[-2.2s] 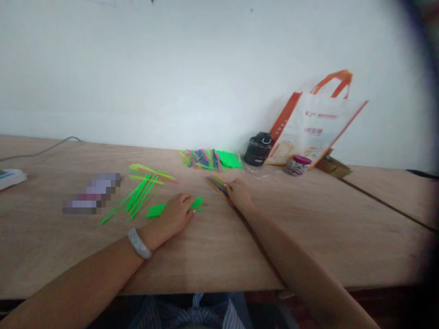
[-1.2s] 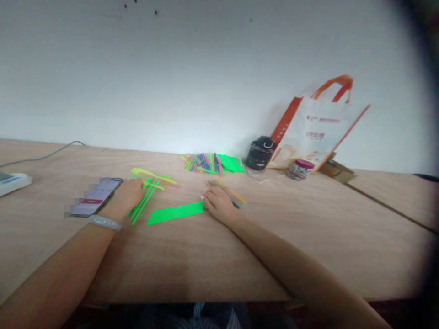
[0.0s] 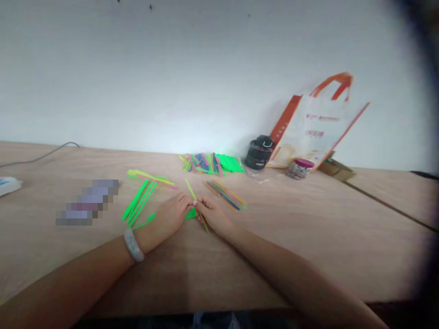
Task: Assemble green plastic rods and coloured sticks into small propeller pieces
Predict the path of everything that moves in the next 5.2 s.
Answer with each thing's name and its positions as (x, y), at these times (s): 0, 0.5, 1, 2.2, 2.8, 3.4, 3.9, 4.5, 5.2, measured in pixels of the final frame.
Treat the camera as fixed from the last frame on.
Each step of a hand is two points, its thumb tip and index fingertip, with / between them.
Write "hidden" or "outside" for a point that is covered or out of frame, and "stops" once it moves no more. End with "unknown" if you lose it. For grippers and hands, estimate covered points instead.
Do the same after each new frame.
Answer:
yellow propeller blade: (196, 203) (212, 187) (225, 191) hidden hidden hidden hidden hidden hidden
pink propeller blade: (160, 182) (160, 182) (160, 182) (160, 182) (198, 199) (197, 204) (196, 204) (197, 198) (223, 192)
green plastic rod: (144, 205) (144, 205) (144, 205) (143, 203) (172, 210) (164, 218) (166, 216) (171, 210) hidden
left hand: (191, 204)/(192, 209) (189, 200)/(186, 212) (199, 217)/(200, 216) (153, 187)/(152, 185) (189, 207)/(193, 205) (191, 208)/(190, 210) (191, 207)/(190, 210) (193, 202)/(191, 209) (194, 216)/(199, 209)
right hand: (194, 202)/(197, 208) (212, 186)/(210, 193) (226, 184)/(224, 188) (202, 200)/(199, 201) (196, 200)/(199, 207) (193, 205)/(196, 210) (194, 204)/(198, 211) (194, 199)/(198, 207) (220, 187)/(220, 191)

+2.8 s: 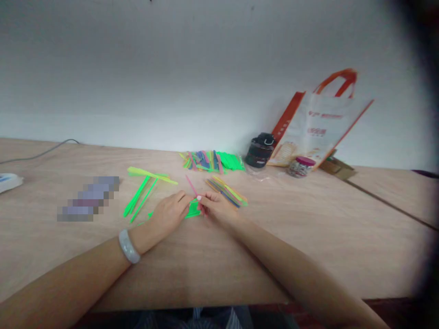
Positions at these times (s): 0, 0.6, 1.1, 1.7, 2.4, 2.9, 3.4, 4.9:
pink propeller blade: (198, 196) (196, 202) (196, 202) (197, 195) (223, 189) (223, 190) hidden hidden
yellow propeller blade: hidden hidden hidden (160, 178) (160, 178) (160, 178) (160, 178) (195, 200)
green plastic rod: (171, 207) (164, 215) (166, 214) (170, 207) hidden hidden hidden hidden
green plastic rod: (145, 200) (145, 200) (145, 200) (145, 200) (145, 200) (145, 200) (145, 199) (168, 213)
left hand: (189, 205)/(193, 203) (191, 206)/(190, 208) (191, 205)/(190, 208) (193, 200)/(191, 207) (194, 213)/(199, 207) (193, 215)/(198, 206) (157, 187)/(157, 182) (191, 206)/(190, 208)
right hand: (196, 197)/(199, 204) (193, 202)/(196, 208) (194, 202)/(197, 208) (194, 196)/(198, 205) (220, 185)/(220, 189) (221, 186)/(221, 188) (210, 191)/(207, 188) (193, 202)/(194, 210)

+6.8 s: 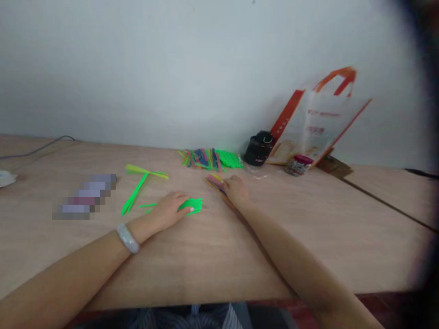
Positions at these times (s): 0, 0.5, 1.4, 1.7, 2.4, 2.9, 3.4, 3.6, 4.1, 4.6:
yellow propeller blade: (147, 172) (147, 172) (185, 174) (204, 194) (196, 198) (211, 181) (220, 185) (221, 186) hidden hidden
green plastic rod: (136, 194) (136, 194) (164, 192) (173, 203) (167, 207) (172, 203) hidden hidden hidden hidden
left hand: (191, 207)/(192, 199) (190, 208)/(191, 199) (171, 185)/(176, 179) (188, 203)/(195, 197) (190, 204)/(190, 207) (189, 197)/(188, 204) (193, 214)/(198, 206) (191, 213)/(194, 199) (189, 210)/(193, 200) (168, 186)/(170, 180)
right hand: (224, 181)/(223, 187) (219, 182)/(218, 183) (204, 188)/(205, 198) (201, 190)/(202, 200) (194, 200)/(196, 207) (210, 181)/(209, 190) (219, 184)/(218, 185) (219, 184)/(216, 182) (215, 187)/(213, 186) (205, 195)/(205, 198)

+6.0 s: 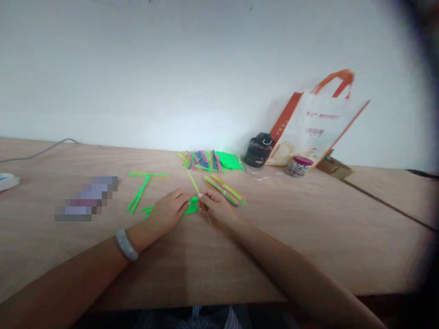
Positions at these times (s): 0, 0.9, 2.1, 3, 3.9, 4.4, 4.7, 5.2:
yellow propeller blade: (200, 195) (196, 200) (221, 187) hidden hidden hidden hidden hidden
green propeller blade: (149, 175) (149, 175) (149, 175) (149, 175) (198, 196) (196, 200) (196, 200) (226, 186)
green plastic rod: (171, 205) (167, 213) hidden hidden hidden hidden hidden hidden
green plastic rod: (141, 196) (141, 196) (141, 196) (140, 194) (167, 212) (164, 215) (167, 214) hidden
left hand: (189, 203)/(192, 202) (190, 204)/(189, 207) (192, 216)/(193, 212) (141, 182)/(142, 183) (190, 203)/(193, 202) (192, 205)/(190, 207) (191, 205)/(190, 208) (193, 213)/(198, 212)
right hand: (197, 194)/(198, 201) (194, 200)/(193, 206) (219, 186)/(220, 189) (206, 194)/(206, 199) (196, 197)/(198, 205) (193, 202)/(197, 210) (194, 201)/(199, 210) (222, 179)/(219, 181)

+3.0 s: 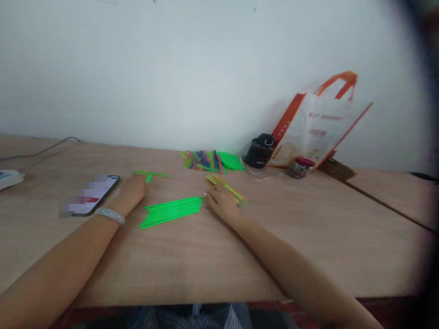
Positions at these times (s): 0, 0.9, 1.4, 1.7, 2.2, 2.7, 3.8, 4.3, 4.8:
green propeller blade: (152, 174) (200, 195) (198, 198) (198, 198) (227, 185) (226, 187) hidden hidden hidden
orange propeller blade: hidden (154, 173) (154, 173) (154, 173) (154, 173) (154, 173) (188, 175) (197, 202) (197, 199)
green plastic rod: (142, 192) (169, 210) (167, 212) (169, 212) hidden hidden hidden hidden hidden
green plastic rod: (142, 190) (142, 190) (142, 190) (142, 190) (142, 190) (142, 190) (167, 190) (165, 212) (166, 213)
left hand: (144, 181)/(145, 181) (192, 201)/(194, 201) (193, 204)/(191, 206) (193, 203)/(191, 207) (195, 212)/(199, 211) (195, 216)/(198, 212) (171, 188)/(178, 182) (192, 204)/(194, 203) (192, 203)/(191, 207)
right hand: (207, 194)/(207, 198) (197, 196)/(199, 204) (195, 201)/(199, 209) (196, 200)/(200, 208) (224, 179)/(220, 180) (225, 184)/(224, 188) (212, 184)/(210, 193) (195, 198)/(198, 206) (194, 199)/(197, 206)

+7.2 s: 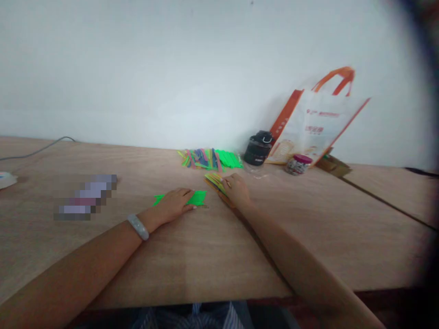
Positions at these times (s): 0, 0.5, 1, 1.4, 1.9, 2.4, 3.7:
left hand: (196, 206)/(195, 193) (189, 207)/(191, 190) (176, 212)/(170, 187) (158, 174)/(161, 173) (142, 170)/(152, 175) (183, 246)/(195, 216) (191, 222)/(195, 211)
right hand: (222, 179)/(222, 183) (206, 207)/(204, 203) (213, 204)/(211, 195) (247, 177)/(241, 186) (249, 177)/(239, 183) (212, 234)/(203, 218) (219, 202)/(216, 200)

